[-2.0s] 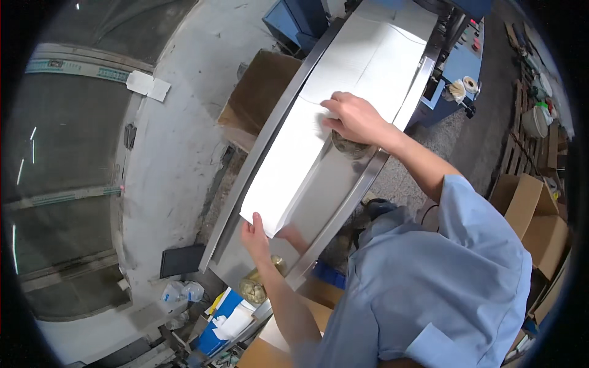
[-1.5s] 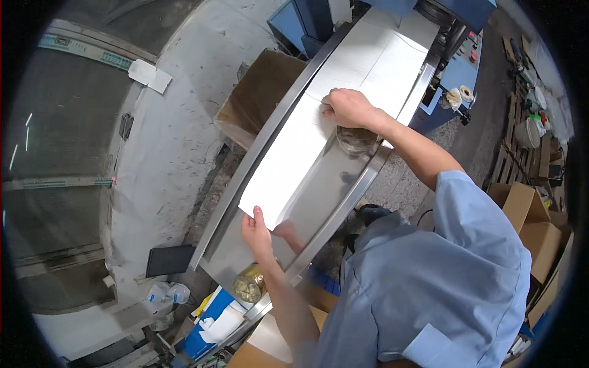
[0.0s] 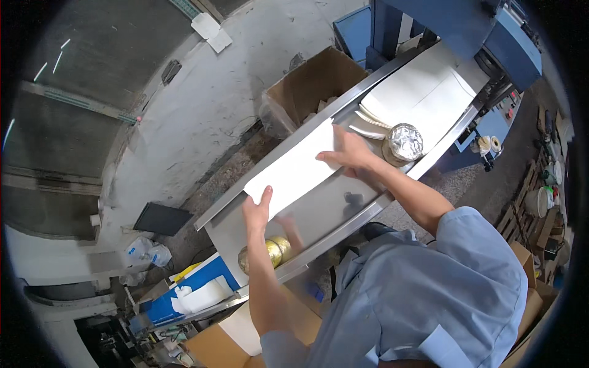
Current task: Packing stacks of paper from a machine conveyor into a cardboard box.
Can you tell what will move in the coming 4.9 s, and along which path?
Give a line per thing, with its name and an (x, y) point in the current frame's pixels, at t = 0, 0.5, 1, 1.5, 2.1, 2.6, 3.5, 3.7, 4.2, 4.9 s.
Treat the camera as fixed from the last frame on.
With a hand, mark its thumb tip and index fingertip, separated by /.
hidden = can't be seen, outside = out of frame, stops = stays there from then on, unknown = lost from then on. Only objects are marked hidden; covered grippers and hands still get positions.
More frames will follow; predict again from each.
stack of white paper: (293, 168) (269, 195) (229, 329) (234, 355) (259, 330) (260, 328) (253, 331) (255, 325) (255, 329) (262, 326)
left hand: (269, 187)/(263, 191) (251, 240)/(230, 236) (242, 349)/(230, 348) (250, 366)/(252, 366) (263, 342)/(270, 341) (271, 338)/(279, 342) (282, 349)/(281, 352) (290, 344)/(289, 346) (295, 340)/(295, 341) (266, 344)/(267, 345)
right hand: (321, 157)/(333, 131) (313, 188)/(313, 138) (240, 318)/(219, 286) (228, 349)/(214, 335) (249, 317)/(237, 307) (249, 316)/(237, 307) (272, 345)/(267, 343) (271, 338)/(264, 338) (283, 343)/(266, 348) (250, 323)/(243, 313)

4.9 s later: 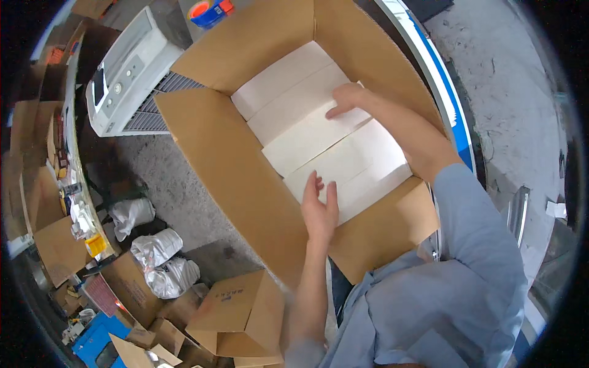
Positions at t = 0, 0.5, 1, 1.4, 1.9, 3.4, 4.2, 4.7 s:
stack of white paper: (316, 134) (334, 115) (336, 117) (346, 115) (343, 113) hidden hidden hidden
left hand: (333, 186)/(315, 174) (297, 158)/(277, 163) (287, 161)/(268, 162) (283, 134)/(267, 128) (302, 140)/(284, 131) (479, 295)/(478, 285) (496, 289)/(494, 285) (490, 294)/(490, 287)
right hand: (330, 118)/(341, 103) (316, 153)/(321, 145) (297, 177)/(298, 173) (315, 147)/(315, 136) (344, 113)/(356, 96) (426, 312)/(433, 300) (471, 342)/(471, 339) (472, 329)/(472, 330)

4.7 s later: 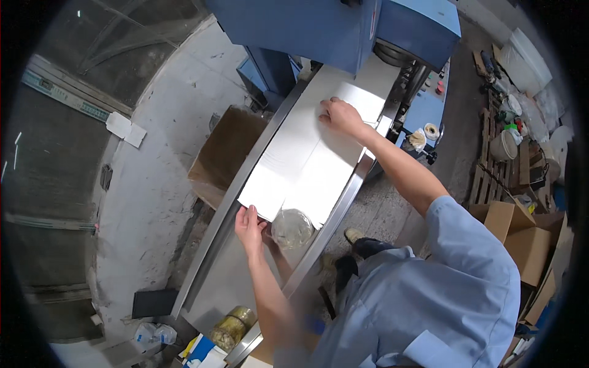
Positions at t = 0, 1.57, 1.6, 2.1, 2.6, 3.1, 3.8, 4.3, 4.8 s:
stack of white paper: (285, 156) (276, 168) (274, 171) (249, 220) (245, 213) (249, 212) (231, 226) (223, 338) outside
left hand: (251, 206)/(249, 204) (253, 209)/(248, 205) (253, 210)/(247, 207) (221, 264)/(224, 261) (217, 246)/(226, 249) (217, 248)/(225, 253) (221, 256)/(214, 253) (240, 350)/(224, 353) outside
right hand: (322, 117)/(323, 107) (309, 122)/(310, 120) (307, 124)/(309, 123) (269, 149)/(277, 142) (269, 168)/(280, 148) (272, 152)/(285, 147) (257, 196)/(255, 164) (253, 290)/(227, 251) outside

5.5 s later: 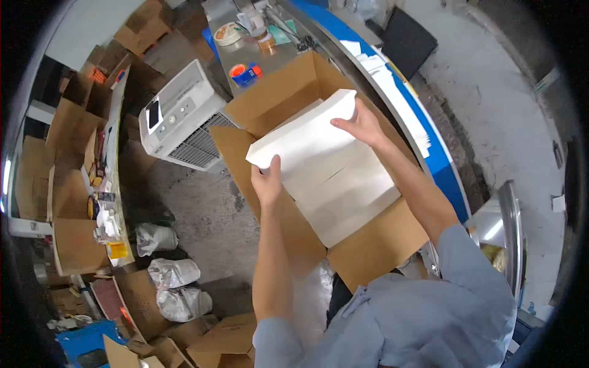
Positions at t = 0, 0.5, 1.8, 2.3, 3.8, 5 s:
left hand: (276, 157)/(265, 150) (291, 150)/(282, 158) (324, 200)/(313, 196) (336, 234)/(325, 227) (486, 294)/(492, 279) (495, 335)/(505, 323)
right hand: (334, 121)/(348, 100) (326, 131)/(337, 115) (299, 201)/(291, 189) (317, 220)/(308, 206) (472, 350)/(477, 344) (484, 353)/(489, 353)

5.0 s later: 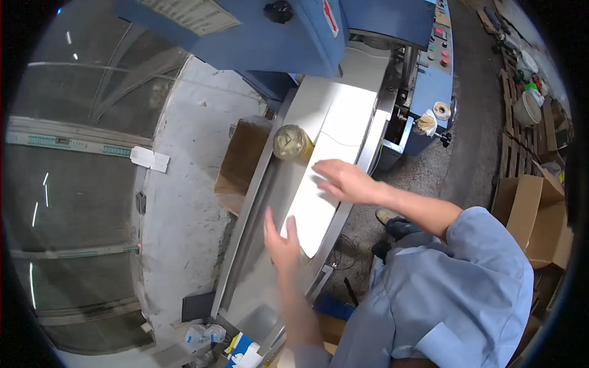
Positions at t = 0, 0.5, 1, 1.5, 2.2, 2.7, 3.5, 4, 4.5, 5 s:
stack of white paper: (318, 195) (318, 195) (318, 195) (318, 195) (310, 205) (316, 202) (314, 204) (291, 235) (288, 245) (285, 241)
silver tape-wrapped cylindrical weight: hidden (298, 255) (295, 257) (286, 272) (257, 320) stops
left hand: (291, 218)/(269, 208) (312, 248)/(285, 241) (299, 256)/(282, 246) (287, 282)/(262, 275) (288, 265)/(286, 262) (294, 252)/(285, 247) (297, 254)/(286, 247) (277, 279)/(266, 274) (253, 282)/(256, 281) (265, 262)/(262, 264)
right hand: (324, 185)/(316, 168) (295, 189)/(290, 176) (311, 261)/(291, 243) (314, 257)/(292, 244) (323, 235)/(314, 220) (353, 172)/(355, 160) (348, 174)/(355, 167) (325, 226)/(324, 214) (302, 203)/(310, 181) (299, 224)/(305, 193)

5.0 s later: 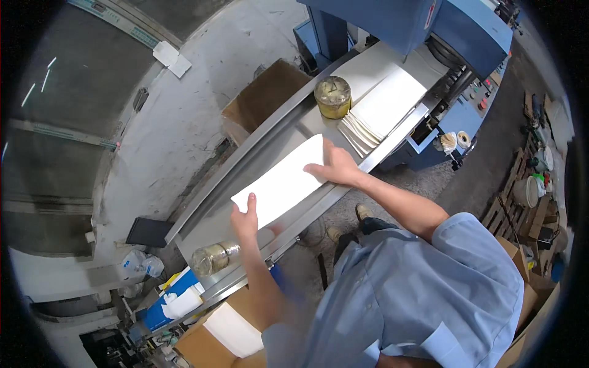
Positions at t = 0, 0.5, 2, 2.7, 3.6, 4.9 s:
stack of white paper: (281, 182) (278, 195) (212, 364) (219, 347) (220, 344) (222, 342)
left hand: (252, 195)/(244, 199) (248, 243)/(222, 241) outside (230, 353)/(236, 358) (232, 350)/(239, 356) (242, 333)/(244, 339)
right hand: (308, 167)/(323, 143) (317, 185)/(326, 141) (206, 347)/(194, 340) (212, 338)/(201, 329) (212, 334)/(198, 326) (245, 354)/(240, 355)

